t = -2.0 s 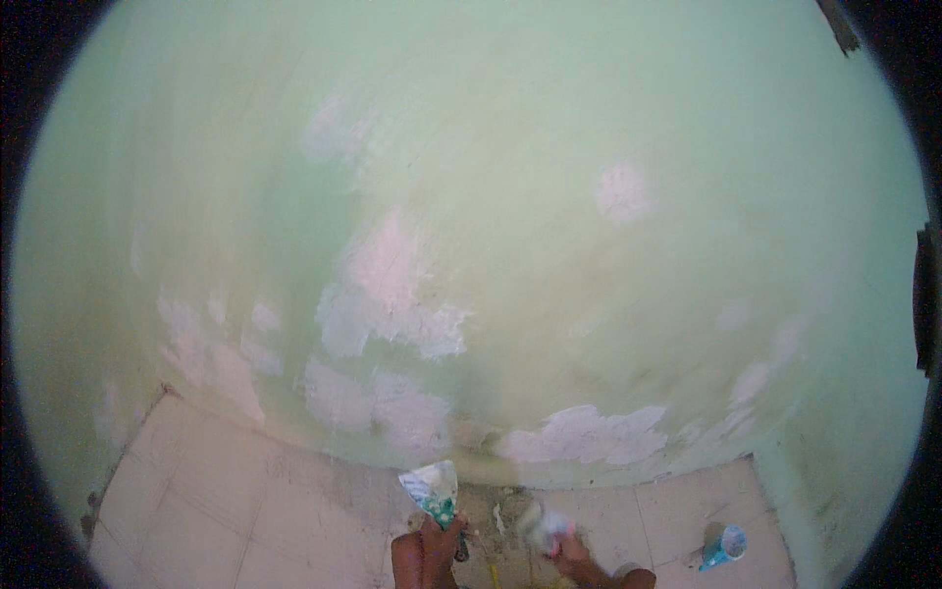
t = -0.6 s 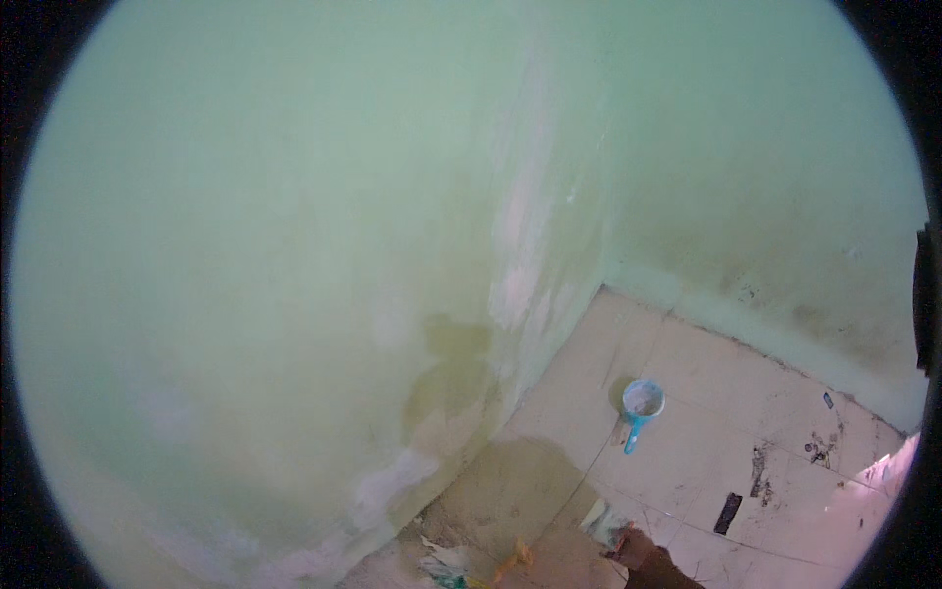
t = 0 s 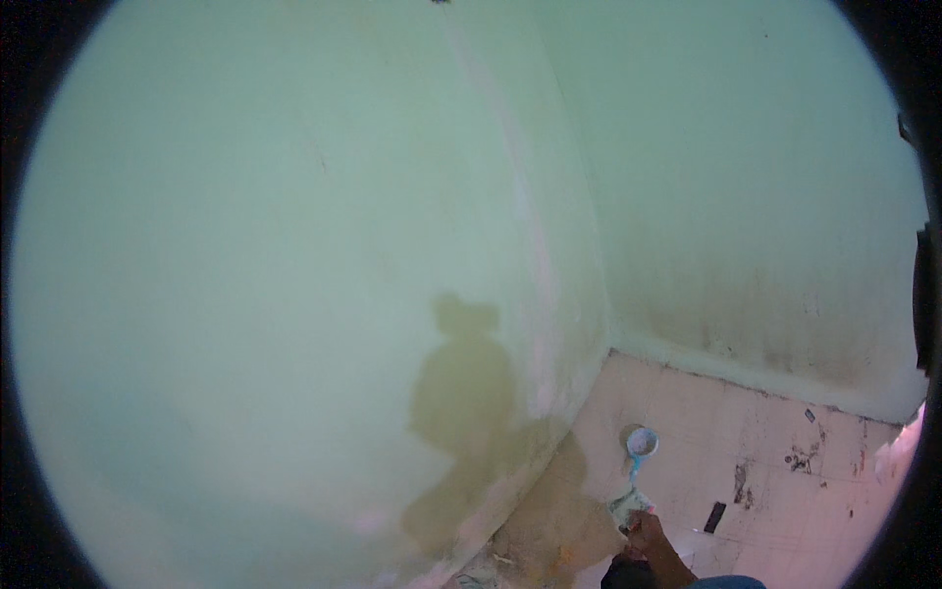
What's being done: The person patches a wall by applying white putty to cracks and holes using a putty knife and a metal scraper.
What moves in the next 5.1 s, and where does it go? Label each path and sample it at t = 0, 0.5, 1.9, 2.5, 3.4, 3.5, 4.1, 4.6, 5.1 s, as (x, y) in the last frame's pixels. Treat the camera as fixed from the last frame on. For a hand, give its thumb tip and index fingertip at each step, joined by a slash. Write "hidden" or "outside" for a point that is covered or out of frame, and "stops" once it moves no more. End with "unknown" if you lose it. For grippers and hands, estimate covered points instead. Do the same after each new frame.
putty knife with green handle: (504, 546) (487, 506) (409, 424) (372, 417) (386, 157) (385, 155) (344, 183) (332, 168) (342, 162)
rectangular metal scraper with orange edge: (630, 508) (583, 213) (407, 13) (421, 25) (424, 88) (411, 101) (444, 73) outside outside
left hand: (473, 564)/(479, 564) (508, 505)/(513, 504) (448, 439)/(452, 440) (409, 418)/(416, 423) (376, 158)/(395, 171) (378, 155)/(396, 166) (343, 181)/(354, 191) (325, 163)/(338, 178) (339, 160)/(359, 169)
right hand: (634, 516)/(636, 517) (589, 223)/(585, 220) (412, 21)/(407, 18) (416, 34)/(411, 24) (417, 94)/(410, 90) (420, 104)/(409, 99) (439, 74)/(430, 72) outside outside

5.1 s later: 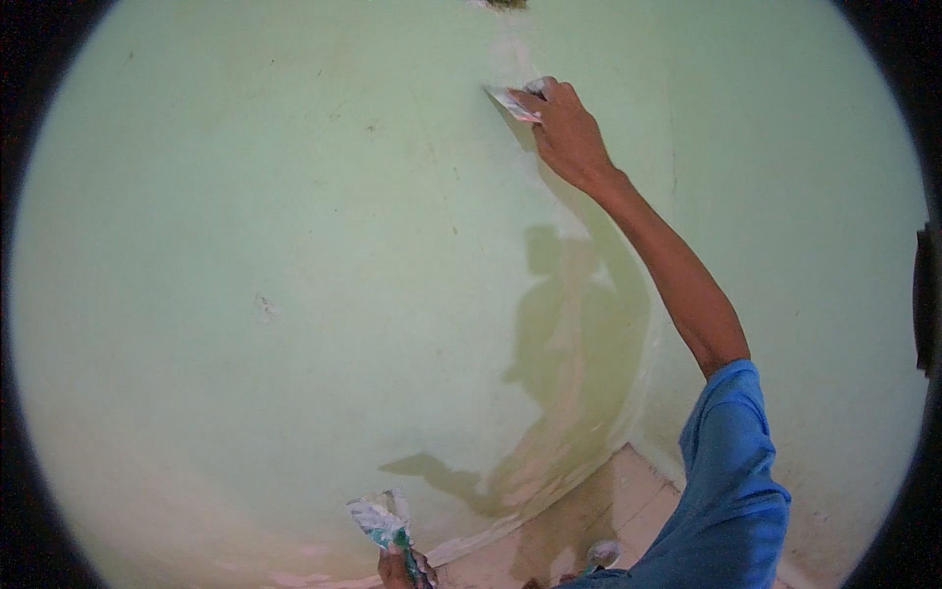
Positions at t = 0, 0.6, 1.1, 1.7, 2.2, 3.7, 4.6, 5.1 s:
putty knife with green handle: (395, 536) (383, 535) (376, 534) (375, 550) (378, 555) (380, 558) (376, 562) (370, 560)
rectangular metal scraper with orange edge: (517, 102) (542, 57) (523, 66) (507, 113) (503, 117) (536, 176) (515, 186) (511, 244)
left hand: (392, 545)/(412, 556) (382, 545)/(401, 552) (379, 546)/(396, 551) (378, 558)/(392, 559) (379, 561)/(396, 565) (378, 566)/(395, 565) (375, 575)/(393, 578) (368, 570)/(374, 571)
right hand: (541, 111)/(521, 81) (532, 76)/(539, 65) (508, 80)/(513, 62) (512, 132)/(509, 112) (508, 137)/(508, 103) (547, 184)/(551, 171) (519, 200)/(512, 183) (507, 267)/(520, 237)

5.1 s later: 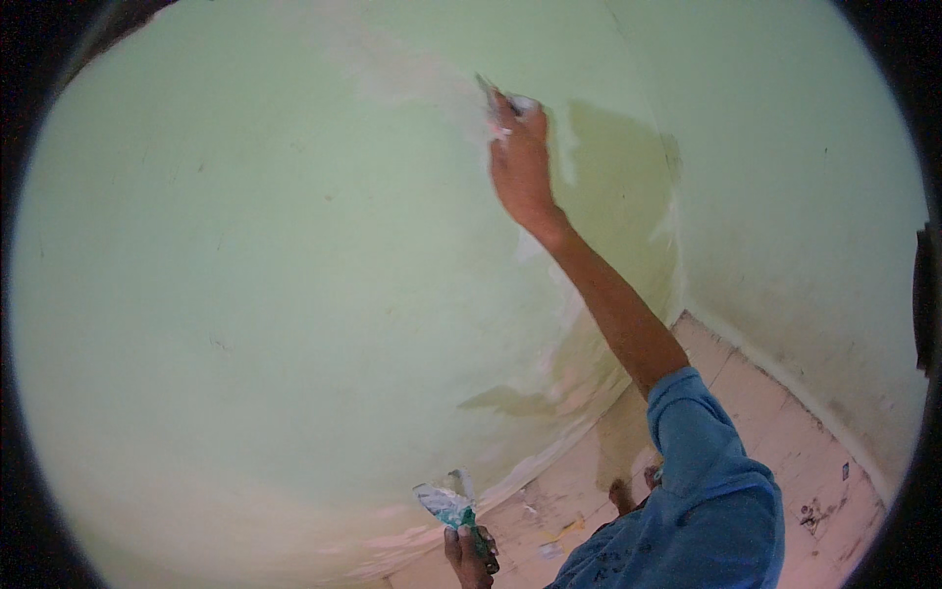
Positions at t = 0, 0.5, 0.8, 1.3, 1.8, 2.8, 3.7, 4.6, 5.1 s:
putty knife with green handle: (459, 517) (460, 518) (457, 519) (459, 516) (460, 517) (451, 501) (442, 485) (483, 575) (490, 579)
rectangular metal scraper with orange edge: (496, 107) (506, 120) (448, 154) (442, 182) (486, 196) (511, 387) (561, 471) (545, 194) (516, 223)
left hand: (460, 528)/(467, 528) (460, 530)/(467, 531) (461, 531)/(468, 532) (462, 531)/(472, 532) (465, 529)/(472, 531) (447, 518)/(460, 513) (442, 500)/(450, 503) (495, 580)/(498, 585) (502, 582)/outside
right hand: (502, 136)/(503, 96) (504, 153)/(508, 109) (464, 178)/(460, 132) (466, 187)/(455, 148) (495, 208)/(486, 163) (519, 403)/(503, 380) (578, 481)/(556, 460) (538, 213)/(536, 187) (516, 257)/(511, 218)

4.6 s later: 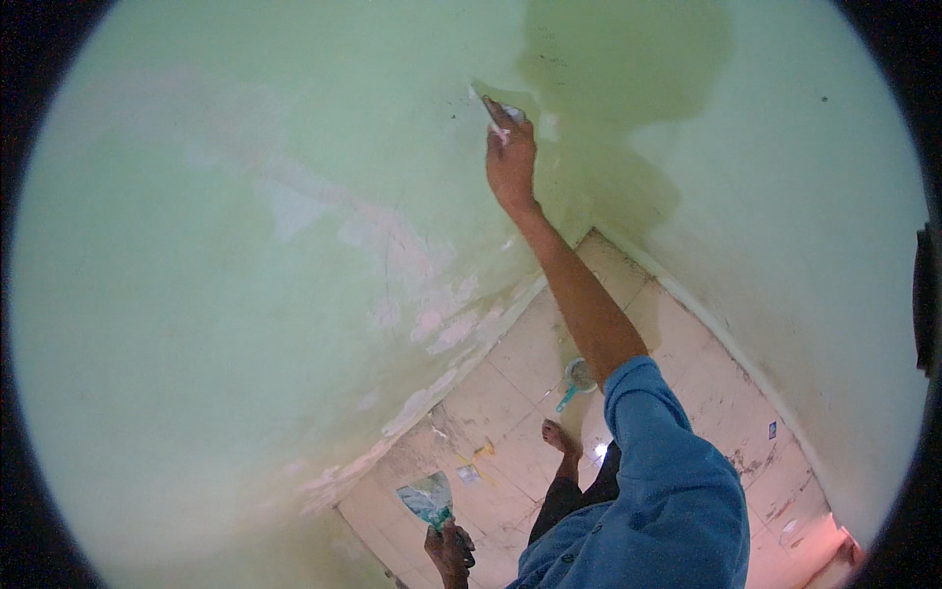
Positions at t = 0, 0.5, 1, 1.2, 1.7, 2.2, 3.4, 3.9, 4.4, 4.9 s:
putty knife with green handle: (437, 517) (444, 520) (449, 511) (456, 504) (461, 461) (466, 449) (520, 375) (538, 406) (556, 420) (569, 430)
rectangular metal scraper with orange edge: (493, 116) (453, 153) (439, 215) (503, 227) (497, 416) (495, 412) (569, 320) (551, 58) (584, 17) (613, 58)
left hand: (448, 522)/(451, 525) (454, 524)/(458, 529) (461, 516)/(463, 519) (468, 509)/(471, 512) (481, 463)/(473, 460) (489, 433)/(483, 436) (543, 375)/(537, 375) (522, 399)/(511, 402) (566, 409)/(558, 413) (580, 420)/(573, 422)
right hand: (482, 139)/(481, 108) (453, 193)/(446, 149) (457, 232)/(435, 198) (516, 248)/(503, 227) (522, 412)/(521, 412) (580, 132)/(573, 85) (568, 355)/(573, 329) (585, 65)/(536, 57) (602, 17)/(577, 7) (632, 61)/(603, 46)

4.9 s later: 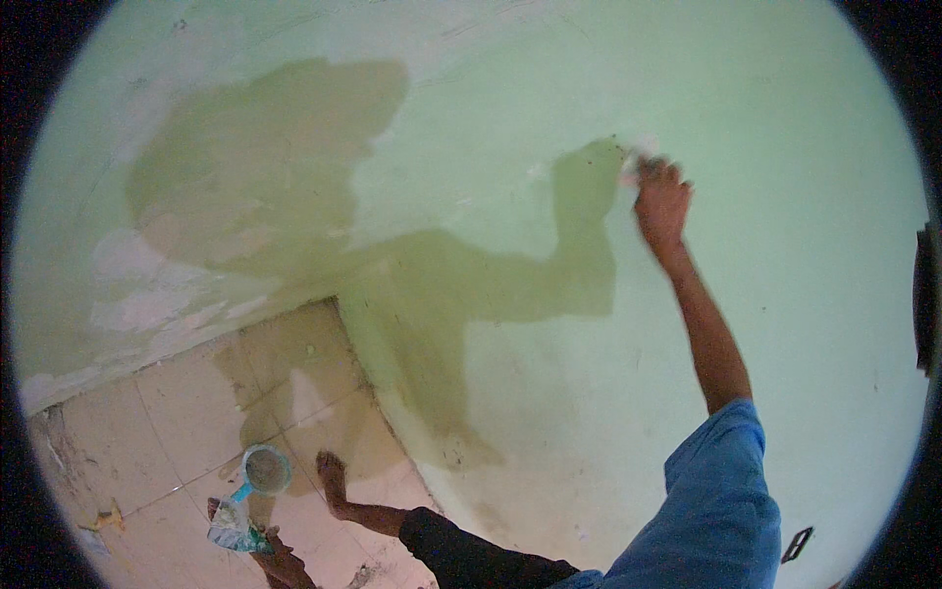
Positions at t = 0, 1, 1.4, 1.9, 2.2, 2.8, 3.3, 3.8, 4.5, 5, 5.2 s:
putty knife with green handle: (252, 539) (249, 537) (245, 537) (246, 535) (246, 536) (246, 534) (239, 534) (245, 540) (223, 579) (187, 491) (177, 451)
rectangular metal scraper with orange edge: (639, 168) (628, 187) (616, 163) (631, 157) (598, 182) (635, 146) (634, 153) (709, 388) (706, 367) (820, 394) (839, 398)
left hand: (269, 529)/(254, 527) (262, 527)/(242, 518) (254, 530)/(245, 523) (265, 524)/(247, 521) (266, 525)/(249, 524) (262, 524)/(247, 525) (260, 522)/(239, 519) (300, 563)/(283, 542) (266, 573)/(235, 558) (285, 547)/(274, 541) (250, 524)/(248, 529)
right hand: (650, 184)/(647, 156) (646, 203)/(628, 178) (625, 179)/(611, 158) (628, 169)/(635, 148) (601, 193)/(592, 167) (629, 153)/(642, 135) (615, 153)/(643, 142) (709, 405)/(713, 379) (691, 380)/(696, 357) (811, 387)/(829, 371) (833, 399)/(842, 384)

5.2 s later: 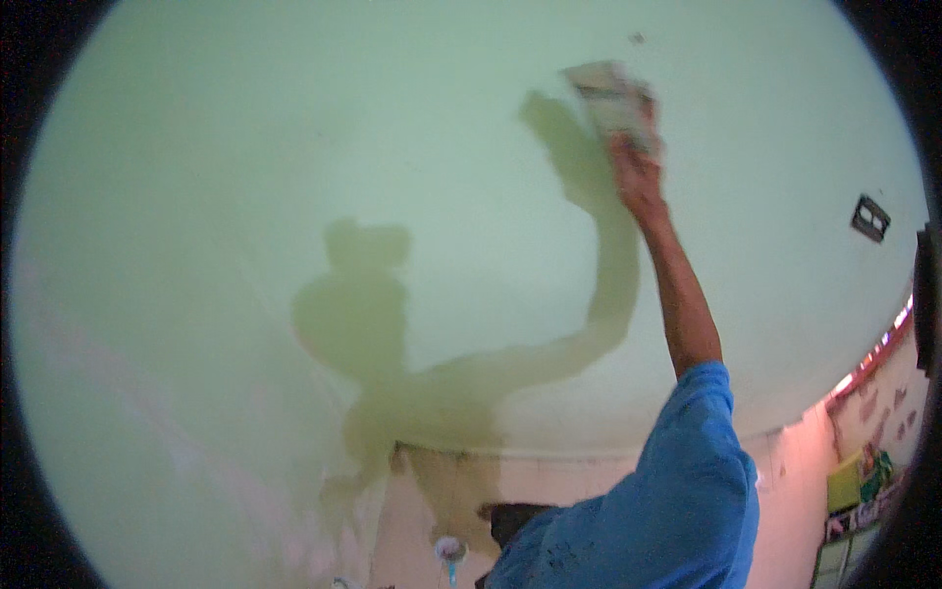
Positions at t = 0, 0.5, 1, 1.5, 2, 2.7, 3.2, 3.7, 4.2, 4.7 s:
putty knife with green handle: (343, 585) outside outside outside (374, 572) (358, 536) outside (356, 567) (367, 572) (363, 574)
rectangular metal scraper with orange edge: (615, 110) (519, 209) (492, 289) (491, 301) (477, 371) (450, 468) (474, 549) (616, 442) (618, 452) (585, 457)
left hand: outside (376, 581)/(373, 585) outside outside (394, 568)/(385, 566) (375, 536)/(366, 533) outside (376, 566)/(368, 565) (385, 570)/(375, 568) (383, 570)/(377, 571)
right hand: (604, 134)/(592, 94) (522, 219)/(504, 191) (505, 306)/(480, 281) (503, 316)/(473, 292) (499, 376)/(456, 357) (463, 475)/(438, 458) (475, 553)/(471, 547) (616, 442)/(624, 445) (611, 455)/(626, 450) (588, 456)/(592, 454)

